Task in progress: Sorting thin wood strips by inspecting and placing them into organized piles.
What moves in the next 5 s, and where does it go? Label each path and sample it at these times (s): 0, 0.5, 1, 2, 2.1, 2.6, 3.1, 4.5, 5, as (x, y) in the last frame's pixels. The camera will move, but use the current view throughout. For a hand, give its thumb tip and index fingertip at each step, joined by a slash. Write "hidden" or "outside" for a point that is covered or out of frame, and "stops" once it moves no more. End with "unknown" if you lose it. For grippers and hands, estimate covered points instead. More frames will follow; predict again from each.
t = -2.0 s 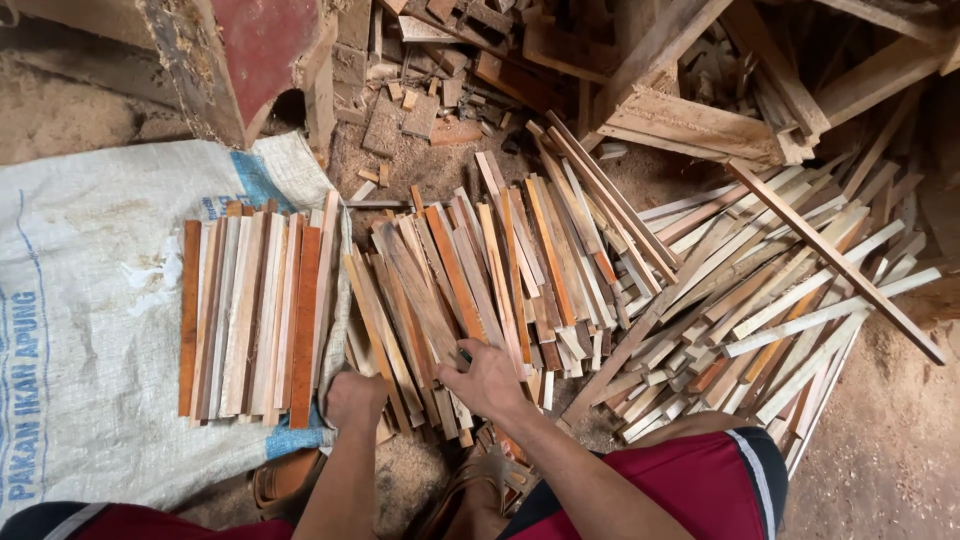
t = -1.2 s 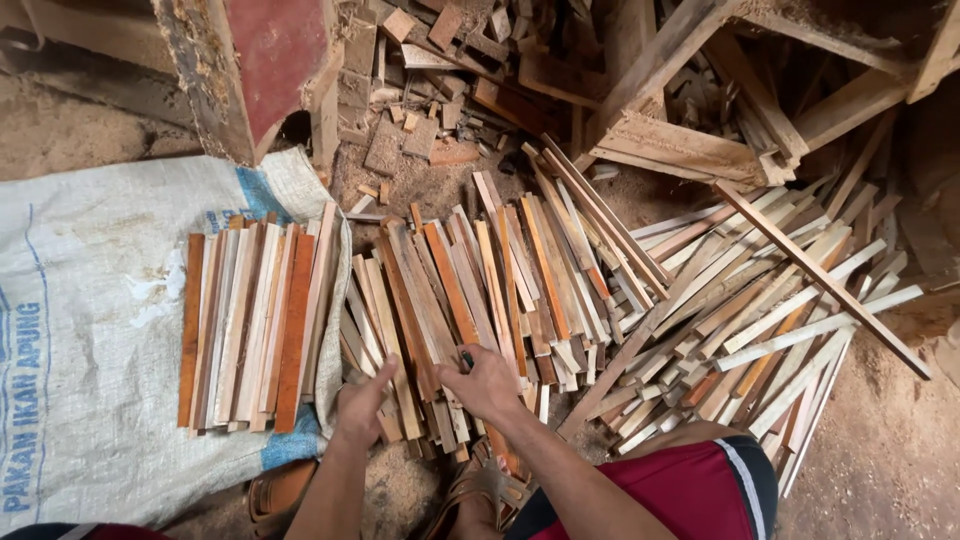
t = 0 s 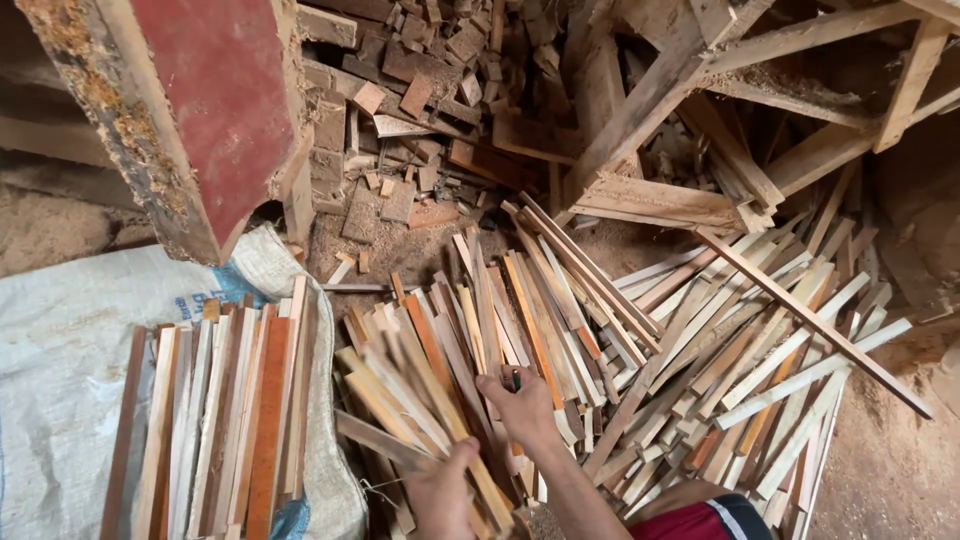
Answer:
flat wooden template with end block: (485, 315) (547, 285) (463, 308) (440, 318) (441, 318) (444, 322) (441, 330) (442, 324) (474, 309)
dark green pencil: (513, 380) (570, 364) (512, 383) (492, 390) (492, 390) (496, 399) (493, 403) (492, 402) (517, 391)
dark brown wood strip: (387, 444) (447, 425) (441, 411) (441, 411) (441, 411) (441, 411) (441, 411) (441, 411) hidden
bunch of mixed wood strips: (413, 397) (473, 350) (394, 401) (394, 401) (394, 401) (394, 401) (394, 401) (405, 388) (423, 380)
white woven sack with blue print: (98, 405) (98, 405) (98, 405) (97, 427) (98, 425) (87, 427) stops
left hand: (467, 448)/(429, 443) (530, 417)/(458, 365) (408, 402)/(412, 399) (311, 430)/(308, 434) (344, 442)/(343, 438) (347, 509)/(329, 453) (330, 493)/(310, 473) (433, 414)/(420, 413) (445, 400)/(438, 405)
right hand: (484, 384)/(497, 377) (542, 361)/(547, 367) (473, 391)/(498, 371) (463, 399)/(482, 376) (464, 400)/(487, 373) (467, 410)/(486, 386) (465, 414)/(478, 391) (463, 410)/(482, 386) (486, 397)/(499, 377)

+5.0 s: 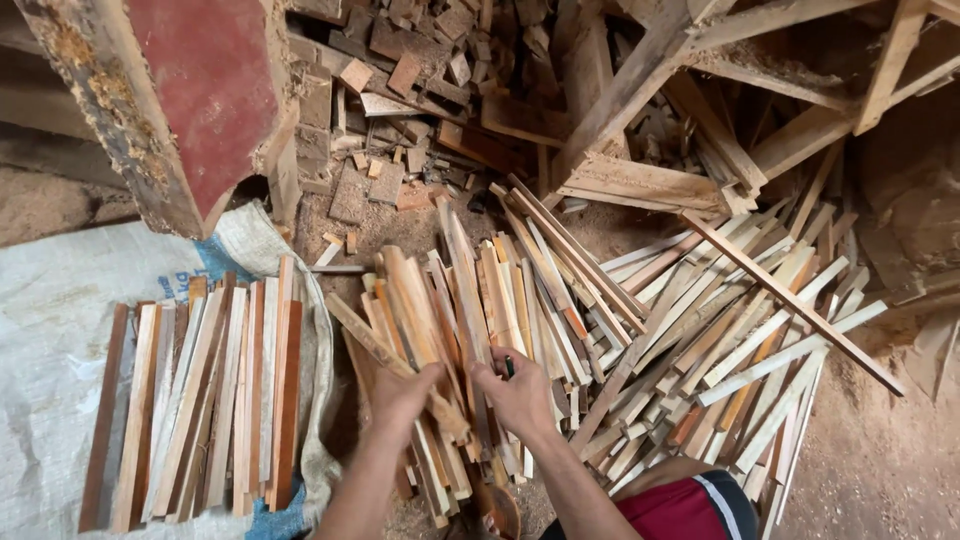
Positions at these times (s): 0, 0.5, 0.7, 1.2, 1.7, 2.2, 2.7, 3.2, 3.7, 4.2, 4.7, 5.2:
flat wooden template with end block: (465, 285) (484, 290) (451, 280) (430, 322) (430, 324) (415, 324) (351, 357) (349, 365) (392, 384) (376, 372) (394, 382) (312, 367)
dark green pencil: (507, 366) (527, 362) (506, 366) (492, 377) (488, 380) (473, 414) (470, 404) (467, 391) (464, 376) (450, 384) (432, 357) (487, 394)
yellow wood strip: hidden hidden hidden hidden (371, 378) (367, 345) (344, 362) (332, 365) (389, 379) (380, 365) (389, 353) (308, 378)
bunch of mixed wood strips: (414, 353) (449, 334) (445, 356) (405, 369) stops
white woven sack with blue print: (78, 397) (78, 397) (78, 397) (66, 390) (22, 417) stops
left hand: (436, 375)/(429, 380) (487, 371)/(438, 322) (468, 364)/(436, 331) (335, 423)/(317, 432) (393, 414)/(395, 402) (419, 391)/(416, 372) (421, 409)/(422, 367) (397, 396)/(398, 357) (444, 425)/(448, 403) (431, 421)/(441, 388) (466, 458)/(463, 428) (379, 402)/(381, 353)
right hand: (476, 371)/(490, 352) (495, 372)/(508, 366) (465, 374)/(481, 350) (464, 396)/(483, 364) (458, 396)/(475, 374) (444, 435)/(460, 391) (439, 433)/(449, 389) (432, 434)/(445, 395) (458, 372)/(429, 357) (432, 381)/(413, 378) (421, 356)/(399, 341) (478, 390)/(462, 392)

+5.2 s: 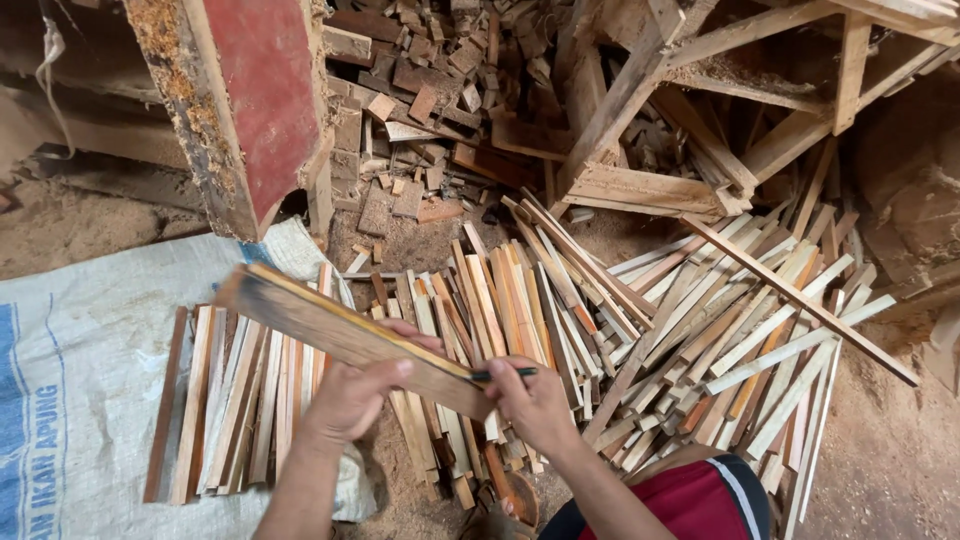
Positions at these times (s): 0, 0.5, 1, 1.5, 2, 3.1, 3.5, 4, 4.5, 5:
flat wooden template with end block: (357, 342) (389, 343) (400, 363) (281, 352) (268, 359) (408, 343) (413, 344) (421, 337) (438, 312) (420, 297)
dark green pencil: (502, 374) (520, 400) (515, 399) hidden hidden (450, 404) (453, 403) (457, 401) (470, 395) (487, 388)
yellow wood strip: (365, 326) (433, 320) (468, 317) (288, 352) (292, 364) stops
pale wood strip: hidden hidden hidden hidden hidden (388, 354) (380, 352) (396, 356) (401, 302) (384, 302)
left hand: (411, 371)/(412, 331) (422, 379)/(422, 334) (427, 364)/(427, 338) (299, 370)/(281, 360) (287, 363)/(270, 355) (393, 431)/(385, 430) (403, 397)/(392, 397) (423, 416)/(404, 414) (431, 372)/(418, 365) (441, 378)/(440, 330)
right hand: (494, 369)/(480, 373) (494, 391)/(479, 400) (489, 395)/(491, 382) (325, 417)/(323, 430) (329, 395)/(322, 413) (426, 405)/(435, 387) (431, 409)/(444, 386) (435, 405)/(450, 382) (446, 392)/(465, 361) (459, 399)/(471, 356)

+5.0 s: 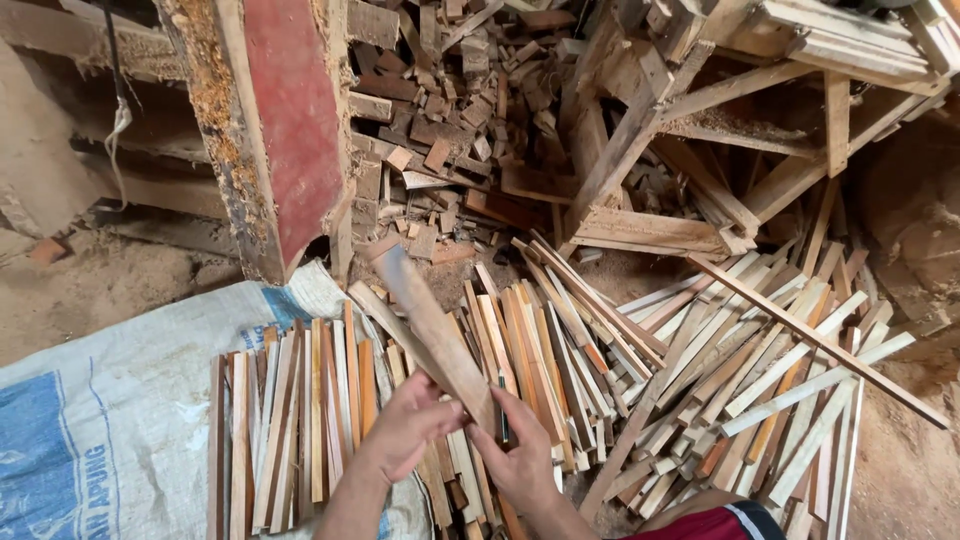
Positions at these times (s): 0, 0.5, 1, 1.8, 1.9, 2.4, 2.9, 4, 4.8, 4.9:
flat wooden template with end block: (435, 333) (400, 355) (392, 357) (446, 386) (447, 384) (372, 365) (440, 383) (397, 382) (255, 419) (282, 406)
dark green pencil: (502, 422) (492, 402) (495, 403) (490, 354) (480, 348) (504, 417) (505, 380) (504, 433) hidden hidden
pale wood strip: (402, 339) (404, 335) (394, 338) (445, 338) (445, 327) (378, 337) (449, 354) (455, 375) (267, 404) (203, 437)
left hand: (457, 412)/(454, 365) (455, 409)/(458, 363) (448, 401)/(449, 356) (484, 443)/(482, 416) (493, 445)/(488, 433) (431, 401)/(427, 355) (491, 439)/(491, 412) (420, 402)/(416, 384) (267, 426)/(259, 419) (289, 418)/(289, 402)
right hand: (474, 433)/(486, 389) (462, 448)/(475, 401) (462, 447)/(475, 400) (492, 352)/(468, 321) (481, 349)/(459, 321) (495, 415)/(477, 412) (498, 381)/(475, 363) (479, 426)/(471, 421) (307, 439)/(304, 446) (310, 453)/(319, 441)

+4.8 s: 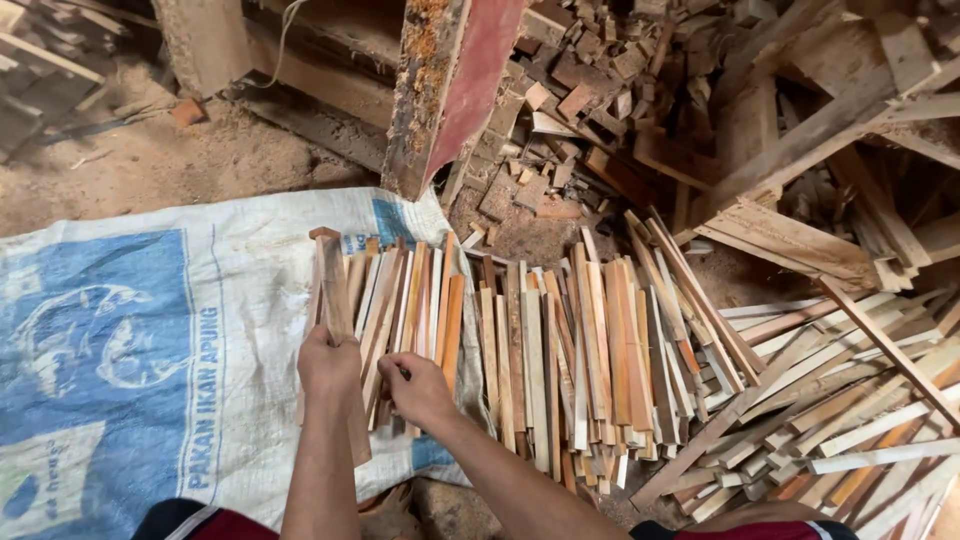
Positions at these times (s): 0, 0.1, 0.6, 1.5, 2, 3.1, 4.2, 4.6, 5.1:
flat wooden template with end block: (339, 330) (369, 326) (500, 312) (573, 312) (555, 303) (516, 352) (523, 346) (499, 337) (523, 348)
dark green pencil: hidden hidden hidden hidden hidden (622, 381) (613, 365) (588, 375) (594, 409)
pale wood strip: (372, 322) (304, 338) stops
light tan wood strip: hidden hidden hidden (571, 305) (552, 310) (572, 333) (605, 332) (573, 324) (590, 324)
left hand: (349, 340)/(341, 331) (375, 339)/(374, 323) (496, 326)/(501, 323) (539, 358)/(535, 342) (539, 358)/(539, 338) (553, 390)/(559, 353) (579, 404)/(574, 377) (556, 391)/(563, 361) (543, 384)/(543, 336)
right hand: (387, 362)/(381, 368) (393, 377)/(399, 367) (501, 396)/(525, 367) (565, 391)/(592, 366) (560, 400)/(593, 362) (621, 381)/(611, 347) (611, 359)/(582, 352) (579, 369)/(556, 359) (570, 403)/(561, 396)

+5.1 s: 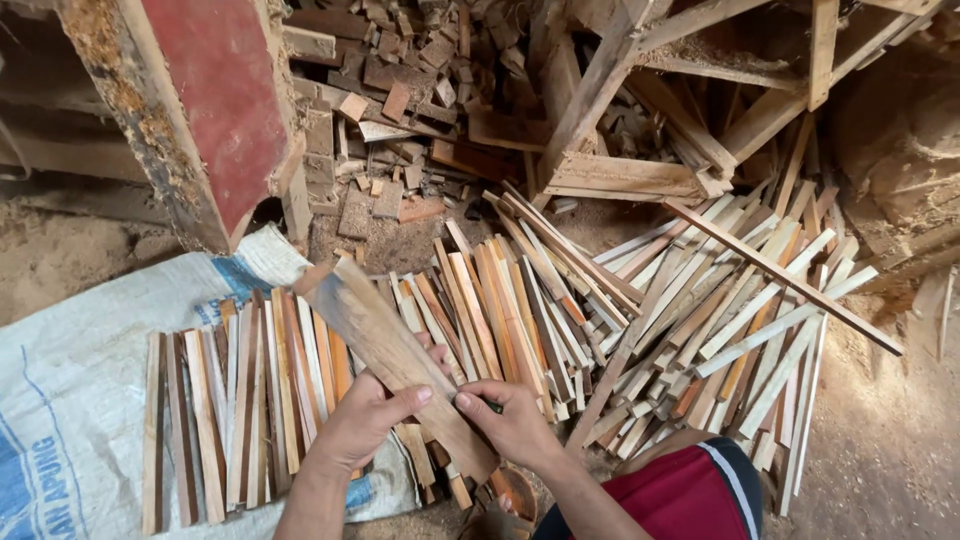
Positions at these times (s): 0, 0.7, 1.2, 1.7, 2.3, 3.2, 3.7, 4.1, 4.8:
flat wooden template with end block: (398, 368) (263, 388) (223, 404) (404, 332) (453, 318) (418, 315) (354, 370) (354, 372) (389, 378)
dark green pencil: (487, 403) hidden hidden hidden hidden hidden (465, 383) (469, 384) (443, 356)
light tan wood strip: (402, 337) (282, 408) (196, 407) stops
cream wood strip: hidden hidden hidden hidden (417, 347) (352, 345) (365, 352) (361, 348) (397, 347)
left hand: (423, 398)/(419, 349) (274, 411)/(260, 404) (234, 404)/(231, 401) (399, 360)/(401, 362) (440, 412)/(436, 425) (414, 376)/(415, 348) (434, 404)/(433, 375) (423, 405)/(424, 365) (468, 408)/(475, 385)
right hand: (462, 406)/(455, 401) (328, 426)/(328, 442) (290, 420)/(292, 424) (423, 403)/(447, 369) (469, 394)/(490, 362) (455, 404)/(474, 354) (445, 430)/(446, 388) (448, 429)/(450, 386) (438, 362)/(414, 340)

